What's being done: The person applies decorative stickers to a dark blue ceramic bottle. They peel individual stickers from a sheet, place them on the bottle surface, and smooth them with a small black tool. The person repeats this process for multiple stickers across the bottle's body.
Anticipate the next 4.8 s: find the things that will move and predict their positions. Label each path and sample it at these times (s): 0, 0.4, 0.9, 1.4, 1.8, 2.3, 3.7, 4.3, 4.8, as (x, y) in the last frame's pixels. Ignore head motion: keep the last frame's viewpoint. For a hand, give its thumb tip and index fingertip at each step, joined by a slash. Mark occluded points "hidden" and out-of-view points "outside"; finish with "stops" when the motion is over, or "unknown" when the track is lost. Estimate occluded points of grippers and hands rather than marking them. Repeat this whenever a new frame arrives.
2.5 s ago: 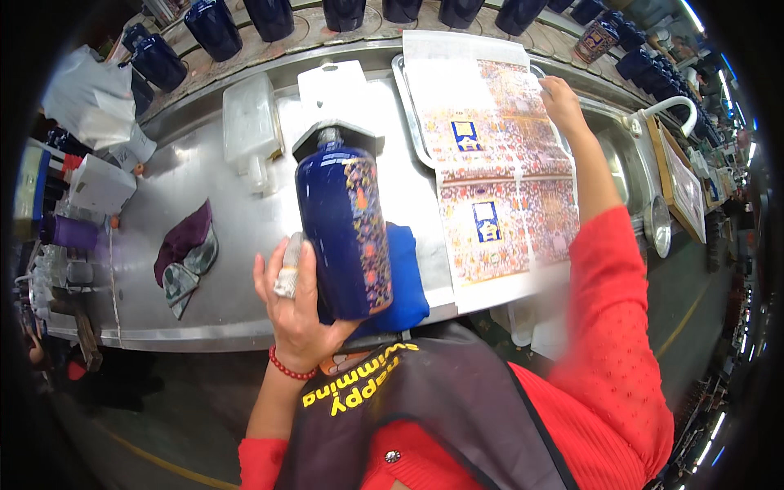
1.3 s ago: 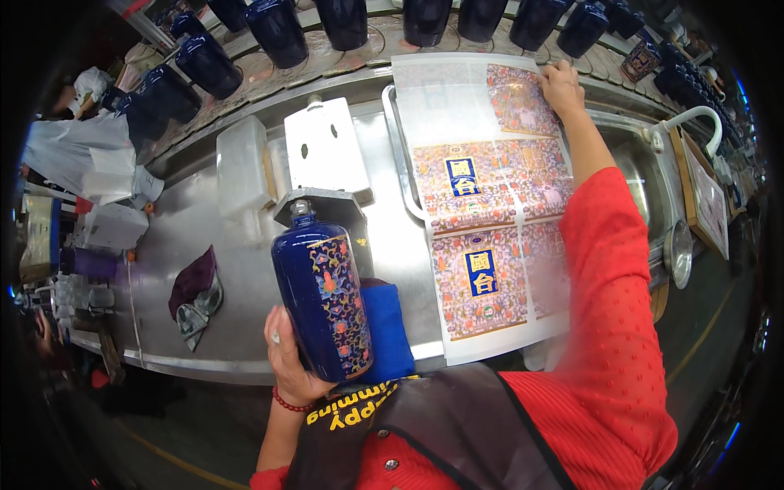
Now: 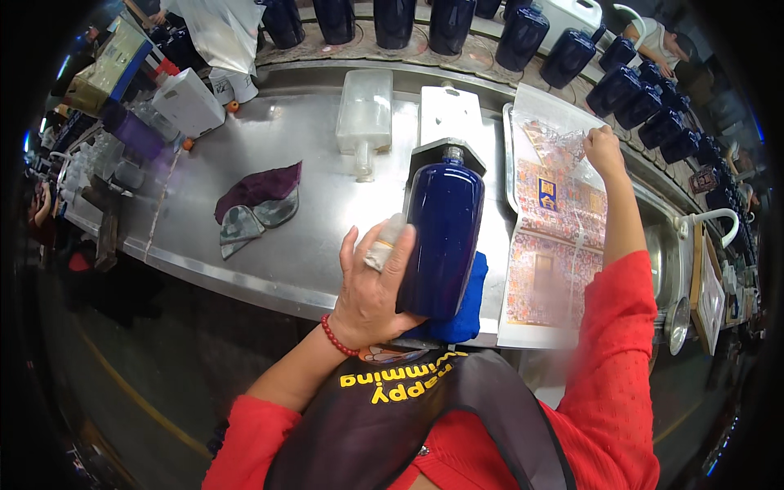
ornate floral sticker with gold characters: (557, 147) (559, 165) (548, 266) (460, 259) (472, 285) (440, 249) (441, 238) stops
left hand: (436, 312)/(416, 228) (439, 312)/(414, 226) (498, 242)/(514, 201) (458, 247)/(426, 225) (421, 265)/(416, 254) (418, 192)/(405, 196) (426, 270)/(419, 181) (423, 292)/(422, 183) (416, 299)/(420, 183)
right hand: (584, 139)/(588, 140) (589, 133)/(598, 132) (599, 250)/(618, 251) (502, 219)/(521, 220) (537, 283)/(555, 282) (486, 202)/(502, 204) (462, 277)/(480, 199) (452, 297)/(476, 202) (451, 307)/(477, 202)

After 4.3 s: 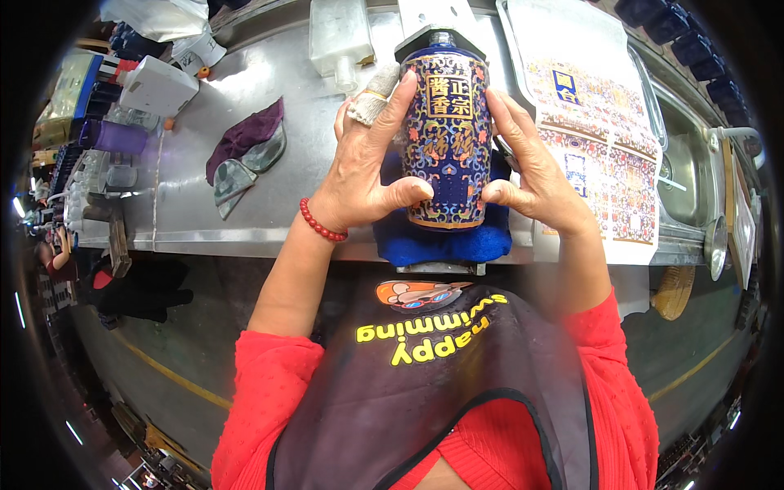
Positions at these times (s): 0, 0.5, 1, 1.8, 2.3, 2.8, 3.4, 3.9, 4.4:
dark blue ceramic bottle: (446, 135) (445, 136) (431, 141) (426, 141) (433, 139) (434, 135) (438, 134) (443, 133) (445, 137)
ornate floral sticker with gold characters: (447, 140) (447, 140) (480, 132) (485, 129) (489, 129) (481, 137) (458, 142) stops
left hand: (436, 205)/(411, 79) (430, 216)/(408, 80) (446, 227)/(384, 131) (458, 232)/(406, 138) (457, 231)/(410, 139) (438, 229)/(417, 147) (436, 162)/(414, 79) (432, 167)/(407, 76) (428, 172)/(402, 68)
right hand: (473, 208)/(482, 94) (474, 221)/(483, 93) (490, 243)/(521, 109) (491, 223)/(515, 99) (492, 223)/(516, 101) (495, 206)/(522, 92) (477, 197)/(488, 80) (476, 209)/(488, 78) (480, 202)/(487, 73)

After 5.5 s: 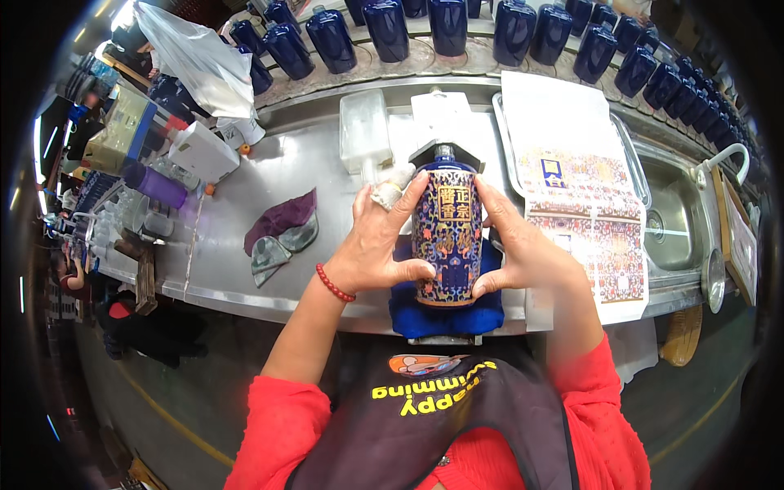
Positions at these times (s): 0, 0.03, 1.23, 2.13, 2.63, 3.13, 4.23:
ornate floral sticker with gold characters: (451, 236) (451, 235) (453, 235) (436, 232) (416, 229) stops
small black smoothing tool: (495, 240) (495, 239) (495, 248) (497, 274) (498, 301) hidden hidden
left hand: (435, 284)/(423, 177) (435, 284)/(423, 177) (437, 291)/(418, 176) (450, 308)/(411, 228) (436, 304)/(401, 235) (428, 294)/(448, 282) (428, 302)/(453, 295)
right hand: (473, 298)/(479, 177) (473, 299)/(479, 177) (470, 304)/(475, 179) (469, 305)/(490, 209) (465, 300)/(489, 241) (469, 301)/(466, 268) (467, 301)/(467, 268)

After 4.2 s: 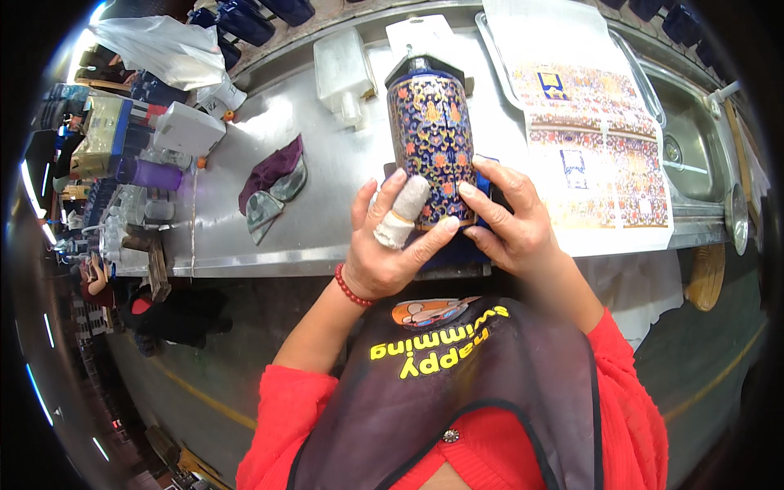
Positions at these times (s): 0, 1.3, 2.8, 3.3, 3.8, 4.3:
ornate floral sticker with gold characters: (404, 153) (413, 158) (414, 164) (414, 164) (421, 161) (410, 158)
small black smoothing tool: hidden hidden hidden (489, 100) (492, 119) (495, 138)
left hand: (426, 232)/(452, 221) (433, 157)/(409, 96) (434, 134)/(426, 92) (424, 130)/(420, 95) (449, 163)/(432, 104) (426, 77)/(417, 72)
right hand: (471, 228)/(462, 187) (450, 150)/(449, 90) (450, 138)/(449, 88) (448, 136)/(446, 88) (460, 131)/(461, 83) (470, 150)/(476, 97)

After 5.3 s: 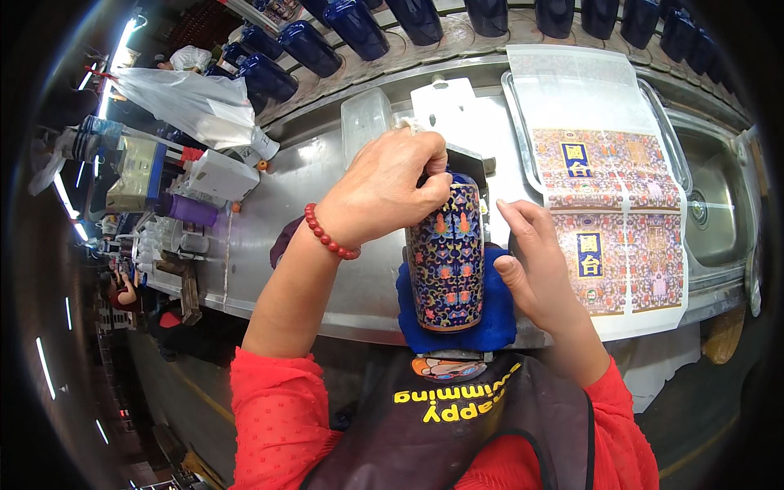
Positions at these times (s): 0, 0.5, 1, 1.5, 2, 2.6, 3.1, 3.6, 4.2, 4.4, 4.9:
small black smoothing tool: (514, 244) (514, 244) (505, 244) (503, 238) (502, 233) hidden hidden hidden hidden hidden hidden
left hand: (441, 178)/(428, 170) (439, 179)/(429, 171) (442, 210)/(459, 190) (415, 198)/(423, 183) (446, 188)/(434, 173) (444, 186)/(431, 171) (442, 193)/(433, 172) (432, 191)/(421, 159) (462, 271)/(424, 184) (462, 264)/(428, 186) (457, 254)/(431, 186)
right hand: (489, 263)/(501, 204) (489, 264)/(501, 205) (477, 261)/(487, 196) (457, 247)/(460, 187) (471, 245)/(481, 183) (463, 250)/(468, 190) (461, 252)/(468, 190) (461, 254)/(470, 189) (462, 260)/(470, 196) (462, 263)/(468, 197) (501, 241)/(498, 189)

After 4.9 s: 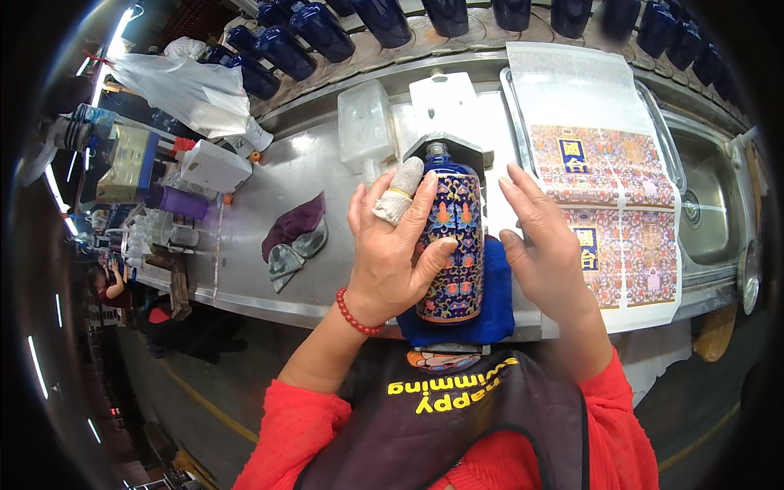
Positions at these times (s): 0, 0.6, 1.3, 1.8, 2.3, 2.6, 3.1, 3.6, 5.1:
right hand: (501, 234)/(499, 181) (465, 265)/(467, 201) (462, 264)/(463, 201) (461, 257)/(463, 191) (461, 257)/(463, 193) (459, 257)/(461, 193) (460, 252)/(465, 185) unknown

